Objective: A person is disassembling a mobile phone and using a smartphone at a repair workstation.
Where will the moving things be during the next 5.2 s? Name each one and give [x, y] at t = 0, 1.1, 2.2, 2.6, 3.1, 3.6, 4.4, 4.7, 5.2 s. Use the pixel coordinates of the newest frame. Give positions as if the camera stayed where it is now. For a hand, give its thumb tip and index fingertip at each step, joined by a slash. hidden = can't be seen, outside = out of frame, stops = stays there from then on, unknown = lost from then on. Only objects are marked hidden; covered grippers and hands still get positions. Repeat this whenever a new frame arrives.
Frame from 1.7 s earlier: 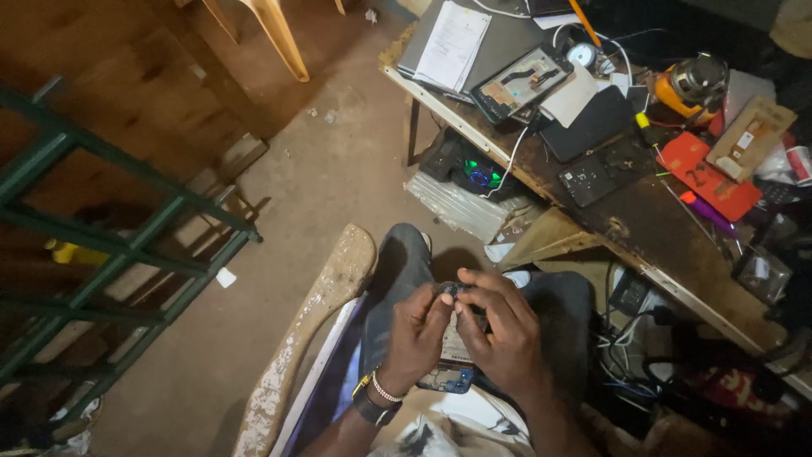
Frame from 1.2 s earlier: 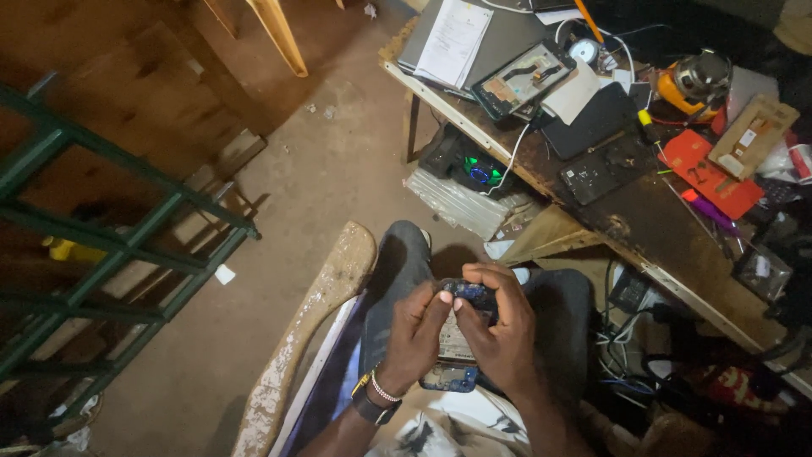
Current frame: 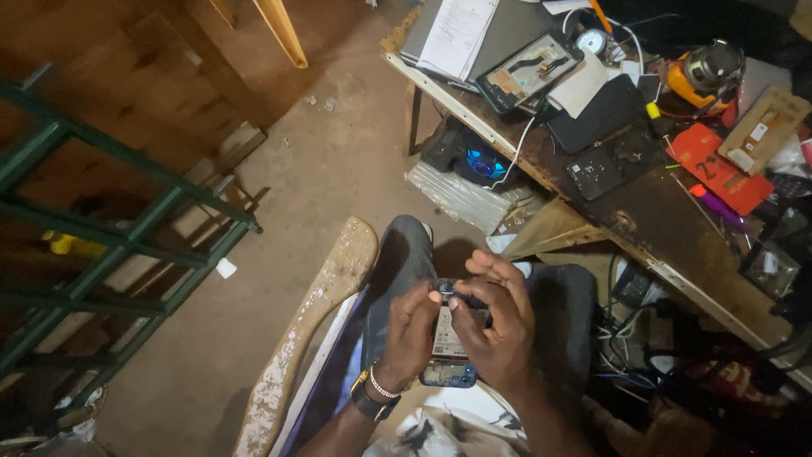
opened phone with exposed battery: [450, 334] [438, 330] [441, 330] [444, 331] [451, 330] [451, 329] [439, 333] [436, 322] [409, 288]
left hand: [437, 292]/[435, 316] [425, 289]/[422, 312] [428, 292]/[422, 316] [434, 293]/[423, 314] [440, 286]/[434, 310] [440, 284]/[450, 304] [432, 283]/[423, 312] [425, 270]/[427, 295] [384, 233]/[394, 258]
right hand: [457, 298]/[461, 285] [450, 297]/[447, 287] [457, 301]/[451, 292] [457, 297]/[455, 287] [465, 298]/[461, 288] [468, 296]/[457, 292] [449, 295]/[445, 281] [442, 281]/[440, 273] [400, 240]/[398, 235]

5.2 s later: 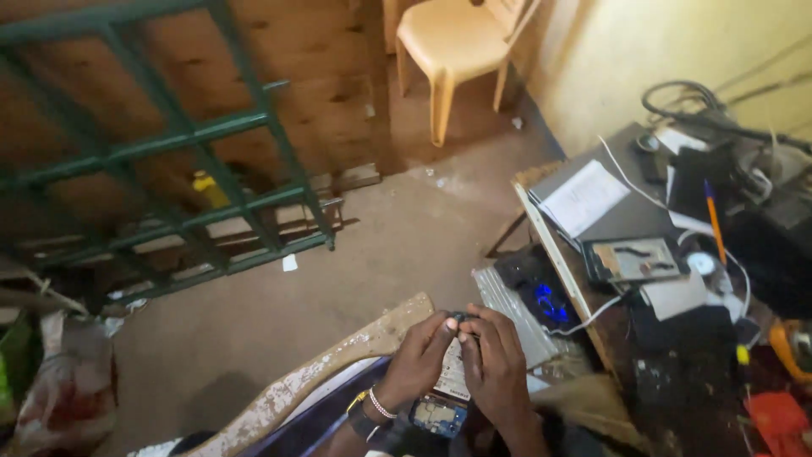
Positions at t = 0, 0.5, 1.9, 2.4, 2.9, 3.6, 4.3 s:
opened phone with exposed battery: [452, 376] [437, 414] [428, 438] [486, 442] [526, 446] [487, 446] [491, 450]
left hand: [454, 319]/[450, 343] [445, 364]/[454, 358] [442, 378]/[449, 395] [499, 387]/[498, 407] [543, 398]/[544, 416] [503, 391]/[515, 412] [495, 402]/[511, 411]
right hand: [467, 334]/[465, 328] [453, 364]/[450, 355] [455, 394]/[453, 382] [516, 409]/[513, 399] [561, 415]/[555, 410] [519, 416]/[527, 405] [522, 399]/[526, 394]

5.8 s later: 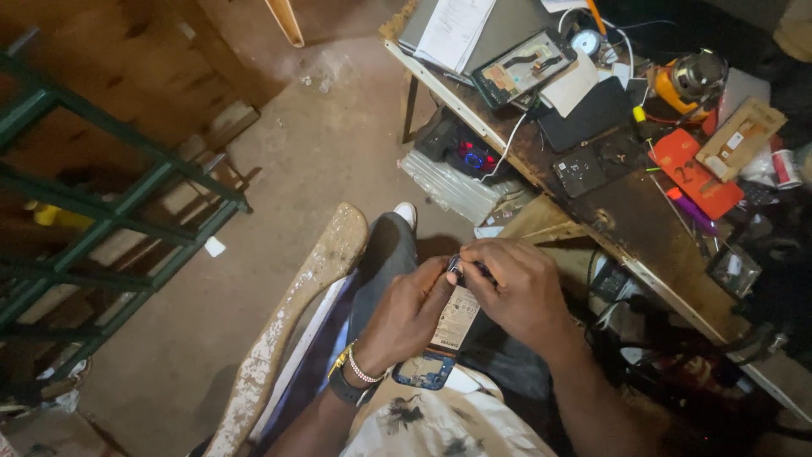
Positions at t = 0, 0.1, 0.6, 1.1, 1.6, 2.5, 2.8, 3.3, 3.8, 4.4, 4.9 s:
opened phone with exposed battery: [452, 324] [452, 324] [452, 327] [453, 327] [454, 327] [462, 331] [461, 330] [462, 329] [463, 328] [426, 323] [425, 324]
left hand: [450, 276]/[462, 269] [449, 277]/[461, 270] [455, 278]/[464, 270] [449, 276]/[467, 269] [446, 275]/[465, 276] [465, 293]/[464, 307] [459, 290]/[466, 302] [460, 289]/[467, 303] [461, 286]/[462, 302] [422, 278]/[421, 298] [420, 282]/[420, 293]
right hand: [459, 260]/[459, 256] [459, 261]/[460, 259] [463, 260]/[464, 262] [470, 270]/[463, 254] [470, 279]/[472, 254] [480, 291]/[482, 271] [477, 292]/[480, 270] [481, 290]/[483, 272] [480, 286]/[481, 268] [433, 275]/[438, 261] [432, 278]/[435, 264]

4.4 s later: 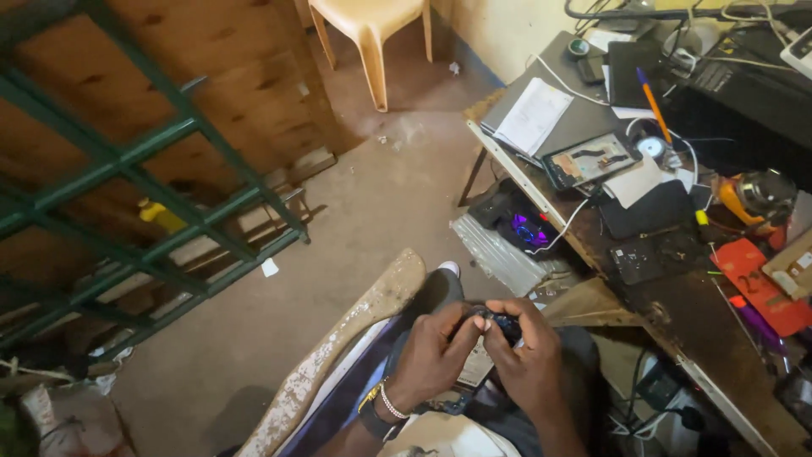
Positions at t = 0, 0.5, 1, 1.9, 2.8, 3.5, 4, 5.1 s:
opened phone with exposed battery: [475, 363] [472, 365] [474, 364] [465, 356] [453, 320] [548, 210] [657, 251] [668, 214]
left hand: [479, 318]/[474, 338] [477, 322]/[473, 333] [477, 323]/[470, 337] [463, 317]/[460, 332] [440, 279]/[451, 269] [334, 256]/[371, 261] [386, 284]/[390, 279] [618, 148]/[613, 160]
right hand: [487, 320]/[494, 308] [486, 322]/[490, 310] [485, 321]/[487, 311] [482, 316]/[479, 300] [473, 315]/[475, 290] [553, 235]/[550, 226] [641, 307]/[650, 288] [625, 270]/[624, 274]

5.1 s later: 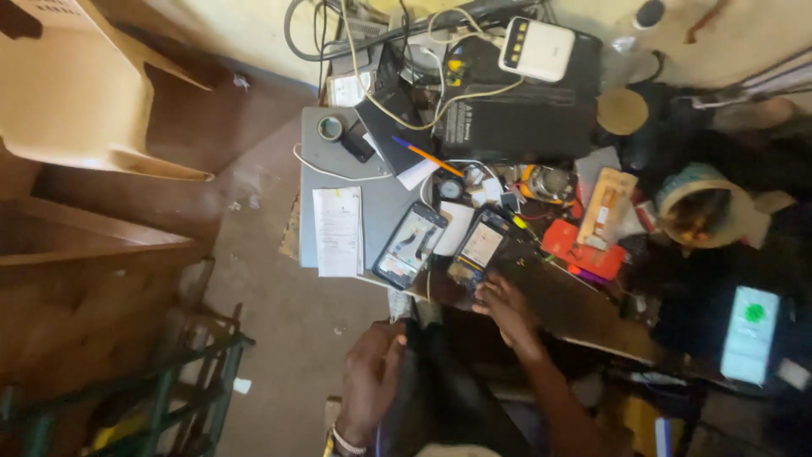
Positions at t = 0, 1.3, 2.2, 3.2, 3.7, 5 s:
black smartphone with lit screen: [750, 335] [767, 343] outside outside outside hidden
left hand: [399, 341]/[405, 327] [460, 426]/[460, 396] outside/[364, 383] outside/[315, 401] outside/[225, 440] outside/[344, 401]
right hand: [484, 287]/[488, 276] [689, 332]/[726, 314] outside outside outside outside

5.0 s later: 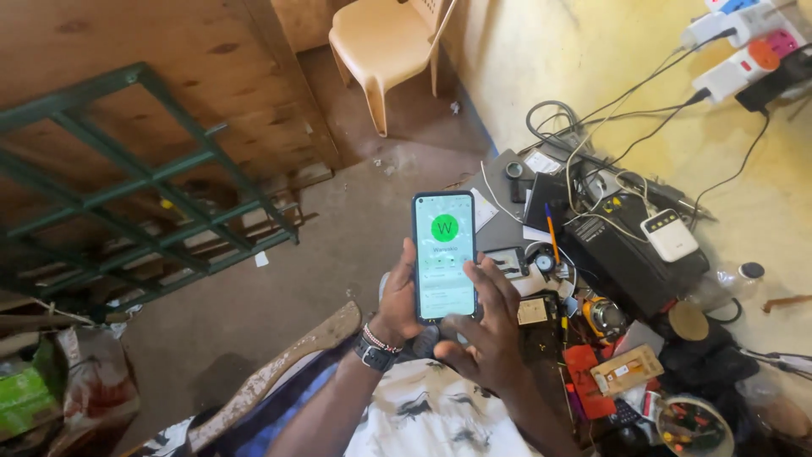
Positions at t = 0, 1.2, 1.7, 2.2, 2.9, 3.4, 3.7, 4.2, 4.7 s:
black smartphone with lit screen: [445, 256] [455, 265] [454, 269] [448, 271] [449, 269] [455, 272] [452, 271] [446, 270] [443, 269]
left hand: [408, 242]/[470, 250] [422, 246]/[479, 248] [422, 258]/[474, 251] [412, 255]/[469, 252] [415, 256]/[469, 251] [424, 260]/[475, 257] [418, 255]/[471, 253] [413, 261]/[460, 254] [409, 254]/[464, 250]
right hand: [440, 355]/[451, 327] [512, 314]/[507, 259] [500, 327]/[486, 266] [514, 316]/[500, 259] [492, 341]/[469, 291] [491, 330]/[476, 272] [501, 317]/[488, 261] [489, 315]/[477, 272] [479, 311]/[476, 256]

